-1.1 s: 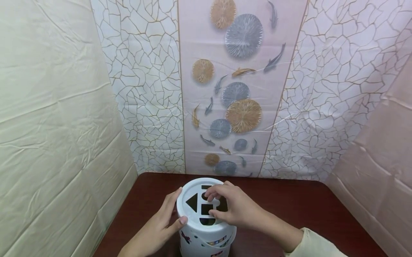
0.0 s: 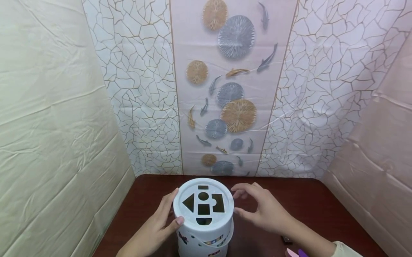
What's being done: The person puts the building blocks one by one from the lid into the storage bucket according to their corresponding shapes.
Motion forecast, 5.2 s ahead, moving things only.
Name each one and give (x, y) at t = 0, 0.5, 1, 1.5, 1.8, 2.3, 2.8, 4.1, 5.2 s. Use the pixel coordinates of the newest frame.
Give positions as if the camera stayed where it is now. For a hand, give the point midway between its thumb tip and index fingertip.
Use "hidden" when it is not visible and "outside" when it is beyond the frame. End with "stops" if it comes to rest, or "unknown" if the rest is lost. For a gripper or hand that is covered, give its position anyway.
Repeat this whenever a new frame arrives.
black cube block with plus sign: (286, 239) (286, 239) (286, 239) (286, 239) (286, 239) (286, 239) (284, 233) (282, 223) (270, 216)
right hand: (237, 200) (251, 206) (268, 215) (281, 221) (286, 224) (288, 230) (284, 232) (282, 225) (272, 215)

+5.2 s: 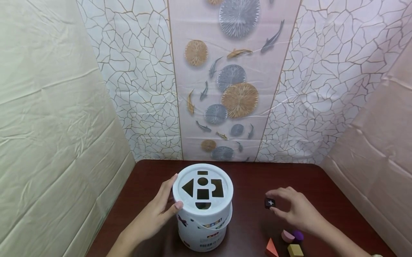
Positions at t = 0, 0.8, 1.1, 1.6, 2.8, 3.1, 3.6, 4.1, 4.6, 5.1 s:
black cube block with plus sign: (270, 203) (258, 197) (252, 194) (238, 191) (204, 193) (203, 193) hidden hidden hidden hidden
right hand: (271, 202) (261, 196) (254, 193) (240, 189) (207, 191) (206, 191) (206, 191) (209, 192) (221, 189) (235, 186)

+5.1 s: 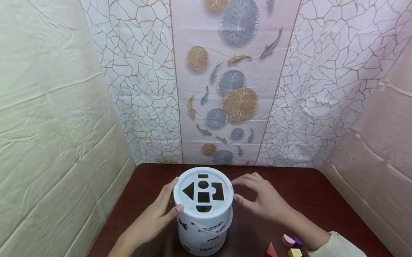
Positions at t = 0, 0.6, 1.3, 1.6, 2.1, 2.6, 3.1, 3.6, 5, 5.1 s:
purple cylinder block: (298, 242) (298, 242) (298, 242) (298, 242) (298, 242) (298, 242) (298, 242) (298, 239) (289, 220) (287, 218)
right hand: (236, 189) (254, 195) (274, 205) (278, 209) (285, 218) (292, 223) (297, 229) (298, 235) (288, 219) (286, 217)

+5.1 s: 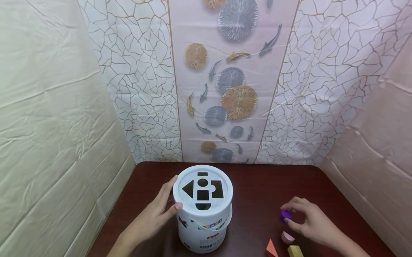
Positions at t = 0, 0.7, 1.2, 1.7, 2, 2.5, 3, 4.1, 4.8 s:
purple cylinder block: (286, 216) (265, 204) (254, 196) (245, 190) (236, 186) (221, 183) (207, 183) hidden hidden
right hand: (285, 215) (266, 202) (255, 195) (246, 189) (239, 185) (224, 183) (211, 181) (213, 178) (243, 181)

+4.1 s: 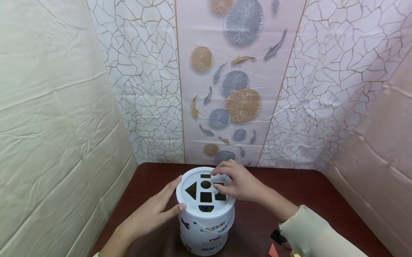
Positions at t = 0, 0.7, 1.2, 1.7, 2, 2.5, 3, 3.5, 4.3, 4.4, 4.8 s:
pink semicircle block: (291, 243) (291, 243) (291, 243) (291, 243) (291, 243) (291, 243) (289, 243) (287, 237) (277, 217) (274, 215) (262, 207)
right hand: (217, 180) (247, 184) (262, 191) (277, 204) (284, 212) (289, 225) (290, 236) (287, 235) (278, 214) (276, 212) (263, 204)

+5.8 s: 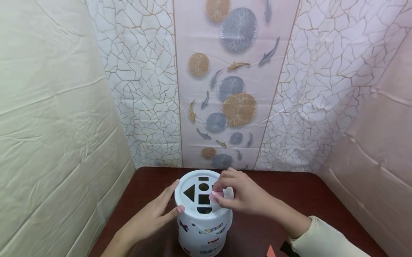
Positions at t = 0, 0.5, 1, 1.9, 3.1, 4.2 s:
pink semicircle block: (216, 197) (203, 202) (203, 207) hidden hidden hidden
yellow cube block: (294, 255) (294, 255) (294, 255) (294, 255) (294, 255) (291, 241)
right hand: (218, 195) (206, 202) (206, 206) (261, 203) (295, 245) (292, 243)

